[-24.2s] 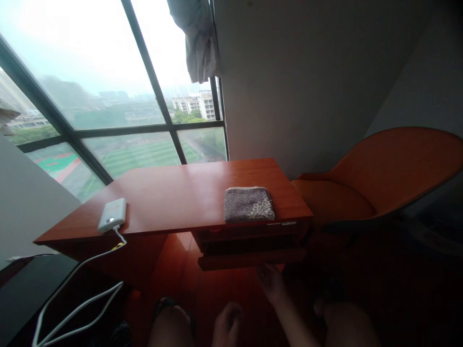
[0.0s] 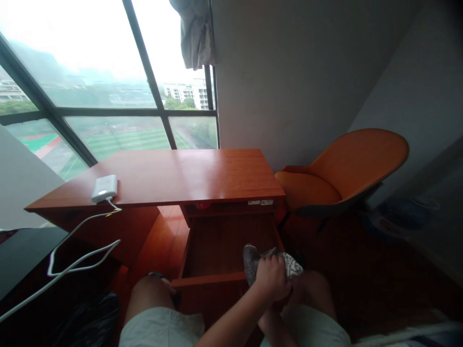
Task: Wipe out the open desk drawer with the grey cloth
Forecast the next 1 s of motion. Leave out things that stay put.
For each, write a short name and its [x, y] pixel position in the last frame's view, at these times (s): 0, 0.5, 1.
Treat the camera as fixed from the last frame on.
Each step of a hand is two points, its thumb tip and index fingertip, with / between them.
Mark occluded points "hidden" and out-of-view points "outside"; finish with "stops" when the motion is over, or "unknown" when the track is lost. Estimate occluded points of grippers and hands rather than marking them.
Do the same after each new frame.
grey patterned cloth: [269, 263] [287, 248] [306, 257]
left hand: [293, 281]/[283, 266] [298, 274]/[300, 242] [272, 291]/[285, 266]

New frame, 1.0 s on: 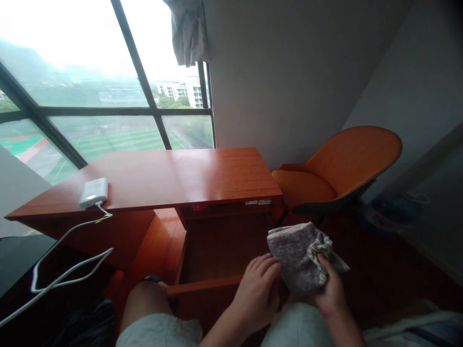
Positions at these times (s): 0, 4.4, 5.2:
grey patterned cloth: [304, 256] [274, 237] [283, 261]
wooden desk drawer: [221, 262] [230, 265] [230, 266]
left hand: [271, 294]/[284, 268] [232, 308]/[239, 298] [233, 305]/[241, 299]
right hand: [321, 254]/[315, 248] [273, 236]/[272, 230] [281, 256]/[282, 247]

